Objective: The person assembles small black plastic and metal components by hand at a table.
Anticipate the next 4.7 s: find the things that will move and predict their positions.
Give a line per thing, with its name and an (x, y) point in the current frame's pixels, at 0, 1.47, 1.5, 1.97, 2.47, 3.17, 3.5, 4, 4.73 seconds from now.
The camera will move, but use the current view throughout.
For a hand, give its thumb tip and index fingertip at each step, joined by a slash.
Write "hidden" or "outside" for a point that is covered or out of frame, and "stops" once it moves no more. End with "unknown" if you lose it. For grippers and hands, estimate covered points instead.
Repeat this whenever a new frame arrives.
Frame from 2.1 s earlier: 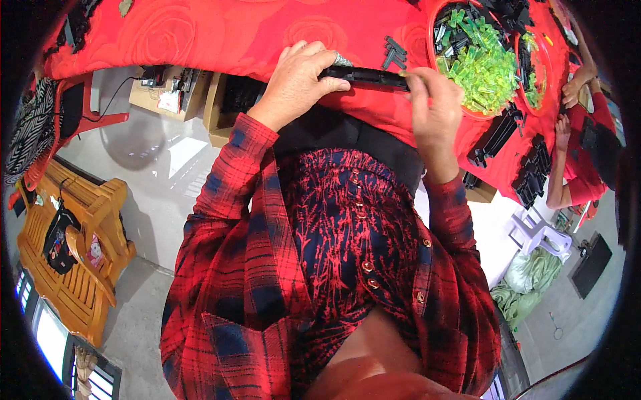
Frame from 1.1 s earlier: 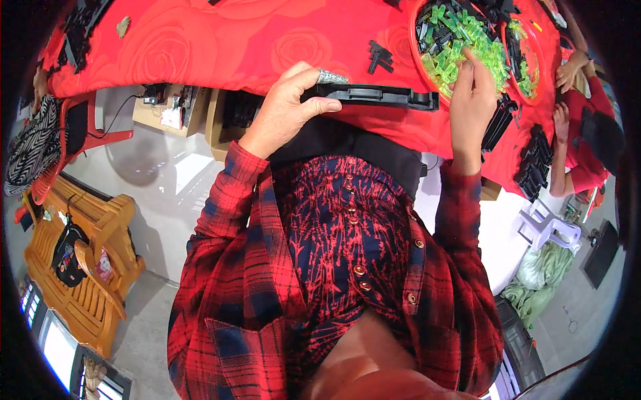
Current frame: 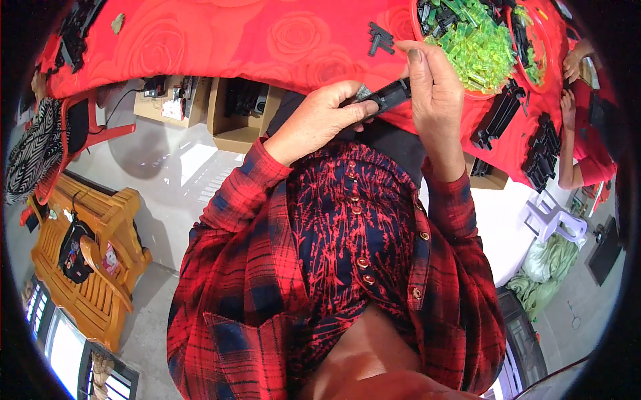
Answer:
long black plastic housing: (383, 98) (329, 68) (327, 65) (345, 60) (340, 57) (339, 56) (337, 56) (341, 60) (342, 60)
small green translucent vial: hidden hidden hidden hidden (365, 47) (353, 41) (349, 46) hidden hidden
left hand: (374, 108)/(373, 112) (340, 69)/(344, 62) (343, 71)/(342, 61) (350, 78)/(331, 53) (340, 73)/(325, 51) (323, 63)/(316, 61) (324, 64)/(322, 55) (329, 67)/(321, 59) (330, 66)/(318, 60)
right hand: (406, 56)/(400, 51) (461, 53)/(464, 45) (468, 50)/(471, 43) (439, 38)/(456, 38) (371, 49)/(373, 39) (360, 38)/(360, 29) (355, 42)/(355, 37) stops

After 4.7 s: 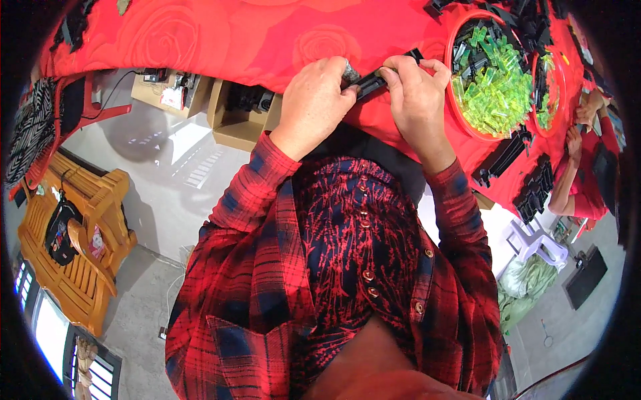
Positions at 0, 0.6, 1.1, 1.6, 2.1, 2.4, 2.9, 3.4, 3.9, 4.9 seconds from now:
long black plastic housing: (368, 85) (366, 81) (369, 77) (395, 109) (381, 98) (380, 101) (374, 97) (373, 97) (373, 96) (383, 94)
left hand: (353, 88)/(342, 79) (351, 85)/(341, 77) (354, 89)/(344, 81) (382, 104)/(391, 97) (365, 90)/(393, 105) (368, 98)/(382, 103) (362, 98)/(373, 103) (363, 98)/(373, 101) (356, 96)/(366, 104) (366, 87)/(361, 75)
right hand: (385, 71)/(389, 67) (381, 69)/(386, 65) (488, 71)/(492, 66) (446, 65)/(442, 54) (405, 106)/(423, 75) (376, 126)/(399, 90) (373, 123)/(392, 94) (370, 124)/(389, 94) (370, 122)/(389, 96) (386, 112)/(401, 94)

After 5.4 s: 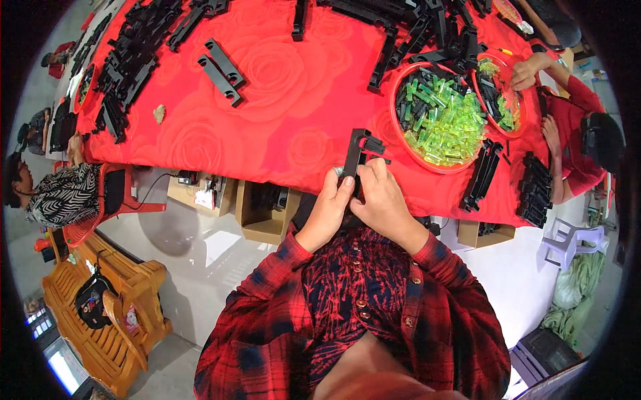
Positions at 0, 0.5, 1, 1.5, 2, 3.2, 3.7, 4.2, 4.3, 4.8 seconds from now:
long black plastic housing: (351, 172) (367, 168) (362, 174) (344, 174) (345, 174) (353, 174) (342, 177) (342, 178) (342, 177) (340, 189)
left hand: (349, 177)/(354, 174) (365, 176)/(365, 168) (359, 173)/(364, 171) (331, 165)/(351, 165) (337, 165)/(350, 164) (346, 176)/(344, 161) (328, 168)/(348, 165) (333, 177)/(345, 168) (335, 179)/(344, 171) (330, 195)/(335, 184)
right hand: (355, 196)/(360, 173) (366, 194)/(376, 169) (361, 193)/(372, 169) (383, 175)/(380, 159) (356, 197)/(366, 156) (352, 194)/(358, 169) (372, 178)/(373, 163) (347, 198)/(350, 167) (347, 200)/(348, 170) (345, 213)/(348, 188)

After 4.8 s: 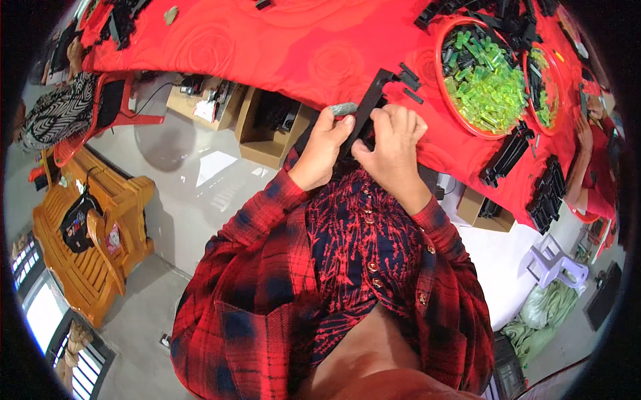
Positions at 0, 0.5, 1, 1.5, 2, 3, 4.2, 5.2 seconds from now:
long black plastic housing: (363, 114) (279, 132) (283, 116) hidden hidden hidden hidden hidden
left hand: (350, 117)/(358, 107) (266, 131)/(278, 132) (288, 131)/(275, 123) (294, 108)/(291, 97) (297, 105)/(294, 95) (398, 48)/(402, 45) outside outside
right hand: (361, 141)/(373, 115) (351, 137)/(351, 109) (390, 117)/(385, 104) (385, 125)/(383, 109) (388, 122)/(384, 106) (384, 119)/(381, 104) (383, 126)/(380, 108) (385, 126)/(380, 110)

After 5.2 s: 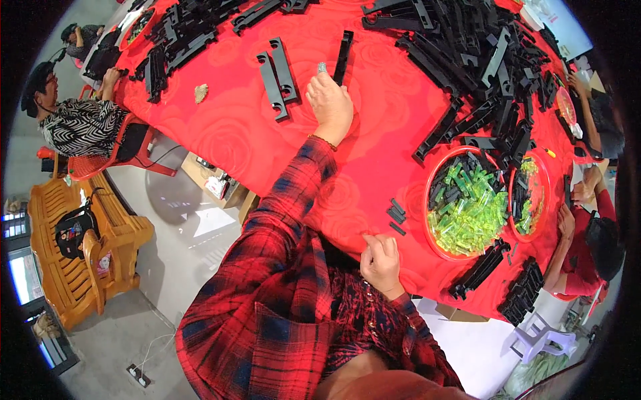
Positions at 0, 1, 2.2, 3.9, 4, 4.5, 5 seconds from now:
long black plastic housing: (343, 60) (329, 41) stops
bunch of black plastic housings: (421, 48) (424, 48) (421, 50) (365, 123) stops
long black plastic housing: (438, 130) (438, 130) (438, 130) (438, 130) (438, 130) (404, 165) (390, 165)
left hand: (343, 87)/(322, 70) (388, 27)/(368, 9) (407, 10)/(392, 13) (356, 98)/(341, 85) (350, 100)/(336, 84) (413, 194)/(400, 158) (386, 187)/(378, 164)
right hand: (369, 248)/(367, 235) (411, 215)/(406, 201) (436, 82)/(464, 98) (464, 169)/(461, 151) (480, 212)/(476, 193) (408, 257)/(404, 246) (391, 255)/(388, 249)

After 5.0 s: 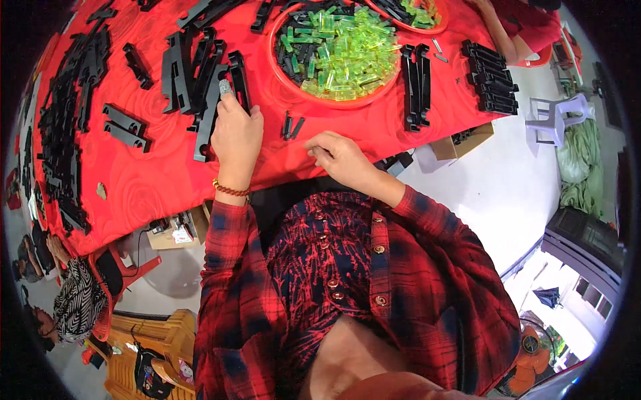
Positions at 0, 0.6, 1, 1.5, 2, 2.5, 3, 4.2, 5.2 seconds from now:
long black plastic housing: (240, 90) (261, 148) (279, 166) (275, 175) (270, 171) (272, 171) (278, 169) (291, 165) (293, 166)
left hand: (253, 107)/(229, 100) (259, 153)/(251, 133) (294, 179)/(277, 153) (252, 178)/(277, 165) (259, 176)/(272, 159) (260, 176)/(275, 158) (265, 177)/(279, 159) (278, 175)/(293, 159) (282, 178)/(293, 162)
right hand: (315, 150)/(308, 149) (313, 146)/(304, 144) (317, 144)/(309, 141) (307, 131)/(297, 124) (304, 143)/(286, 133) (298, 119)/(287, 109) (309, 54)/(315, 45) (284, 160)/(286, 153) (295, 158)/(301, 128)

